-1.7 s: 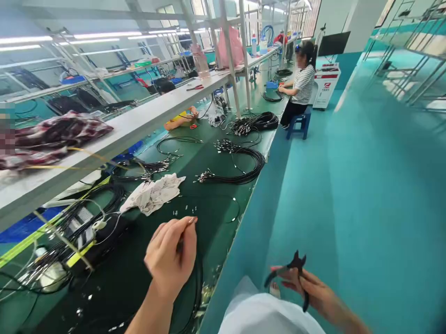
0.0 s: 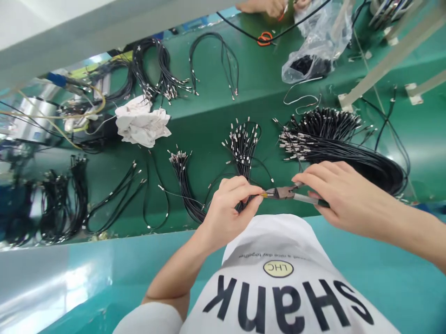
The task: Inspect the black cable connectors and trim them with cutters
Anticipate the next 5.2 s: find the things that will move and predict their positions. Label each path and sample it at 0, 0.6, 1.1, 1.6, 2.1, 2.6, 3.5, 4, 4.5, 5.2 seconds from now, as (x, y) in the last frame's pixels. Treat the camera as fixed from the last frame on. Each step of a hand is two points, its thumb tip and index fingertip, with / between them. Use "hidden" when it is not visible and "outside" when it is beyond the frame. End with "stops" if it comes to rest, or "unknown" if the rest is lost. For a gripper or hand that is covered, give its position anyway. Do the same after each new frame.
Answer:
dark-handled cutters: (293, 193) (285, 199) (288, 205) (289, 210) (286, 211) (289, 213) (293, 211) (294, 213) (295, 215) (291, 230)
black cable with metal connectors: (256, 195) (249, 201) (254, 206) (255, 208) (255, 210) (256, 212) (257, 210) (258, 212) (259, 213) (251, 190)
left hand: (259, 198)/(266, 195) (254, 202)/(256, 202) (259, 208)/(261, 209) (265, 212)/(265, 213) (264, 214)/(264, 214) (264, 215)/(265, 215) (265, 212)/(266, 212) (265, 214)/(267, 214) (264, 214)/(270, 212) (252, 195)/(258, 189)
right hand: (318, 197)/(296, 184) (313, 201)/(298, 193) (309, 208)/(304, 205) (305, 212)/(306, 214) (302, 214)/(301, 208) (304, 216)/(307, 211) (299, 221)/(304, 216) (306, 218)/(310, 212) (302, 228)/(311, 233) (299, 242)/(295, 258)

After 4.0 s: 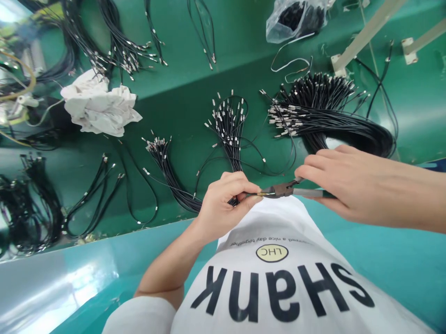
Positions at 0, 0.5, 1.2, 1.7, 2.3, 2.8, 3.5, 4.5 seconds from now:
dark-handled cutters: (291, 190) (293, 193) (290, 211) (303, 178) (292, 208) (299, 173) (288, 167) (287, 158)
black cable with metal connectors: (249, 195) (251, 195) (238, 169) (239, 162) (232, 185) (249, 212) (251, 201) (251, 174)
left hand: (258, 195)/(261, 195) (257, 196)/(265, 193) (241, 175)/(247, 167) (249, 166)/(248, 155) (251, 179)/(258, 177) (259, 209)/(268, 204) (264, 203)/(264, 203) (258, 176)/(258, 167)
right hand: (307, 195)/(309, 188) (303, 207)/(311, 210) (301, 225)/(296, 241) (307, 191)/(298, 208) (296, 227)/(283, 237) (278, 218)/(270, 186) (269, 195)/(266, 183) (260, 181)/(265, 169)

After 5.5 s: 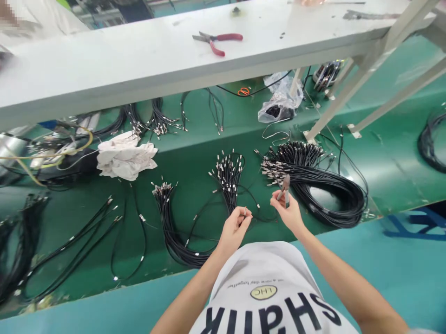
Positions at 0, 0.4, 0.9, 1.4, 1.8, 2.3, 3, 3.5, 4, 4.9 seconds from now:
dark-handled cutters: (286, 192) (271, 163) (270, 160) (282, 236) (283, 243) (288, 252) (291, 263) (292, 265) (292, 250) (283, 244)
black cable with metal connectors: (244, 216) (247, 218) (247, 226) (249, 244) (252, 249) (257, 258) (261, 267) (261, 268) (260, 266) (251, 263)
left hand: (251, 218)/(251, 217) (250, 218)/(252, 217) (249, 225)/(252, 221) (255, 246)/(258, 244) (259, 250)/(260, 251) (266, 258)/(266, 259) (270, 269)/(270, 270) (271, 270)/(270, 270) (270, 268)/(270, 268) (261, 250)/(266, 251)
right hand: (273, 200)/(274, 196) (263, 172)/(265, 169) (262, 171)/(264, 167) (302, 237)/(286, 229) (310, 241)/(296, 236) (311, 247)/(306, 250) (306, 259)/(306, 263) (312, 261)/(308, 263) (296, 259)/(302, 260) (301, 242)/(295, 236)

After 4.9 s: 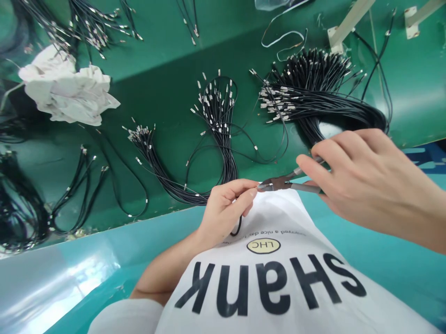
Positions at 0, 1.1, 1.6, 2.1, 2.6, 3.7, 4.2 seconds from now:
dark-handled cutters: (289, 182) (288, 188) (280, 139) (302, 137) (271, 160) (298, 116) hidden
black cable with metal connectors: (242, 206) (244, 208) (248, 186) (248, 175) (247, 176) (252, 165) hidden
left hand: (257, 190)/(264, 191) (256, 192)/(261, 196) (256, 191)/(263, 181) (240, 179)/(241, 178) (246, 170)/(255, 169) (245, 172)/(248, 163) unknown
right hand: (318, 177)/(307, 171) (329, 180)/(318, 185) (267, 184)/(272, 170) (283, 168)/(292, 159) (266, 172)/(266, 162) (269, 163)/(279, 154) unknown

